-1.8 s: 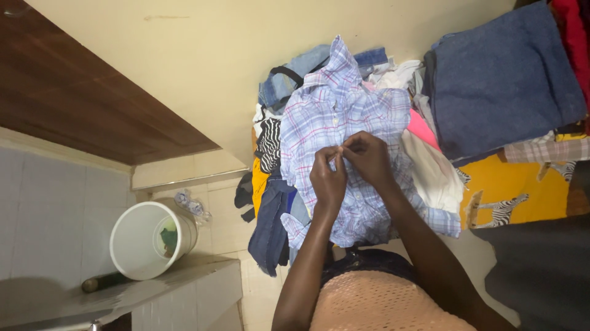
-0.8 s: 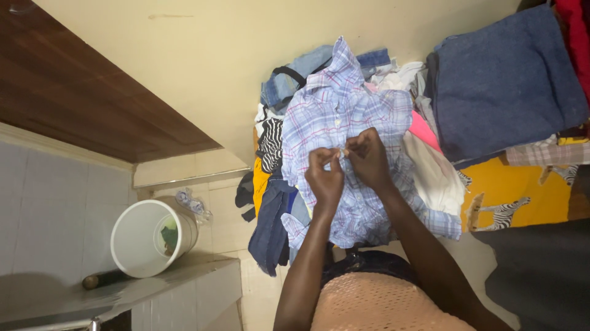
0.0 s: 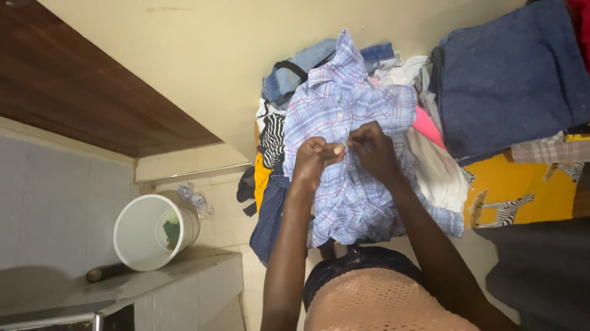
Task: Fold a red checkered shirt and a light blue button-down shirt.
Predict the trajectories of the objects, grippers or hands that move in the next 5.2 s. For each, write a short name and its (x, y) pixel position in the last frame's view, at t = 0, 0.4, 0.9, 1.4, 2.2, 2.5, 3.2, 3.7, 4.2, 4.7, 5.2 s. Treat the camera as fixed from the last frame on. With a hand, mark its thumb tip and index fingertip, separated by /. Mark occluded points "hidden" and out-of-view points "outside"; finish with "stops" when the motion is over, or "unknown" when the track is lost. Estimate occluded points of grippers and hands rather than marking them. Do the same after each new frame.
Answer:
left hand: (334, 147)/(323, 142) (348, 166)/(340, 166) (334, 168)/(332, 166) (335, 169)/(333, 166) (344, 175)/(339, 171) (344, 172)/(336, 173) (347, 171)/(342, 165) (347, 178)/(342, 169) stops
right hand: (349, 143)/(359, 135) (359, 159)/(360, 154) (348, 169)/(352, 163) (345, 172)/(348, 164) (349, 171)/(347, 172) (352, 174)/(351, 172) (349, 175)/(348, 171) (349, 176)/(350, 165) (351, 175)/(352, 171) (351, 176)/(352, 171) (354, 171)/(353, 167)

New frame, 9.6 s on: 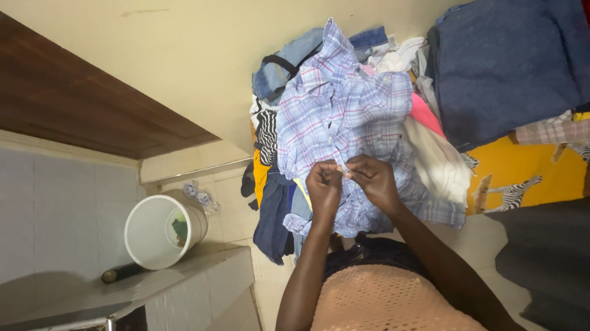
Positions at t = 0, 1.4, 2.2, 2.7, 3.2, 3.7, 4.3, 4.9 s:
light blue plaid button-down shirt: (345, 143) (344, 142) (344, 142) (344, 143) (345, 151) (336, 110) (337, 115) (336, 118)
left hand: (339, 168)/(337, 167) (338, 175)/(337, 168) (340, 173)/(340, 168) (337, 170)/(339, 169) (276, 134)/(270, 131) (248, 59)/(226, 51) (329, 144)/(323, 136) (331, 147)/(326, 143)
right hand: (347, 176)/(348, 168) (349, 166)/(348, 163) (347, 167)/(347, 166) (347, 161)/(349, 156) (365, 87)/(371, 71) outside (361, 125)/(355, 118) (347, 141)/(351, 138)

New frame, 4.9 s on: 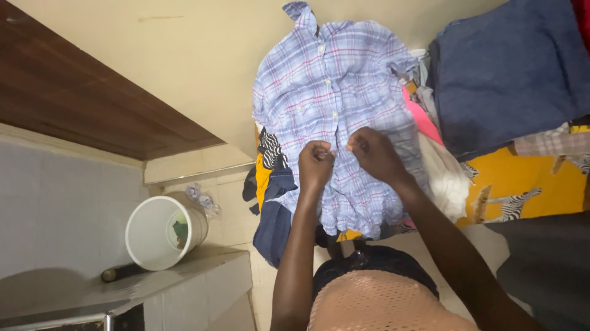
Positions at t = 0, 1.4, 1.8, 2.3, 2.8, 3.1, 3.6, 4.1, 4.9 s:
left hand: (334, 152)/(329, 148) (336, 153)/(334, 149) (330, 152)/(333, 149) (337, 152)/(334, 150) (334, 153)/(335, 150) (335, 150)/(335, 148) (341, 151)/(341, 151) (337, 152)/(338, 151) (332, 150)/(334, 150)
right hand: (349, 146)/(353, 144) (342, 146)/(342, 148) (341, 148)/(341, 148) (339, 149)/(339, 150) (343, 145)/(343, 147) (347, 143)/(347, 144) (347, 144)/(348, 143) (345, 147)/(346, 146) (344, 147)/(343, 144)

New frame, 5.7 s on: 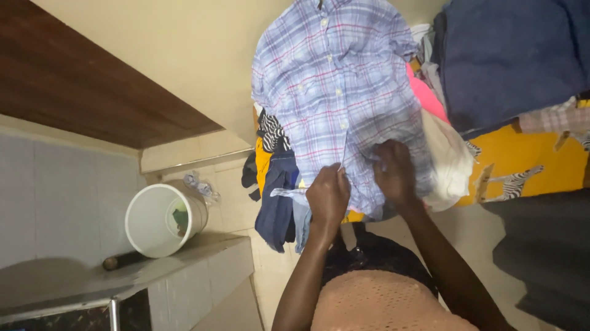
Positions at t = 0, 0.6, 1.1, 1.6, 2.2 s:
left hand: (341, 171)/(338, 164) (351, 170)/(346, 162) (343, 167)/(338, 166) (346, 170)/(339, 163) (354, 168)/(347, 161)
right hand: (378, 162)/(379, 149) (389, 159)/(391, 150) (366, 155)/(367, 151) (351, 161)/(353, 161) (352, 159)/(351, 161)

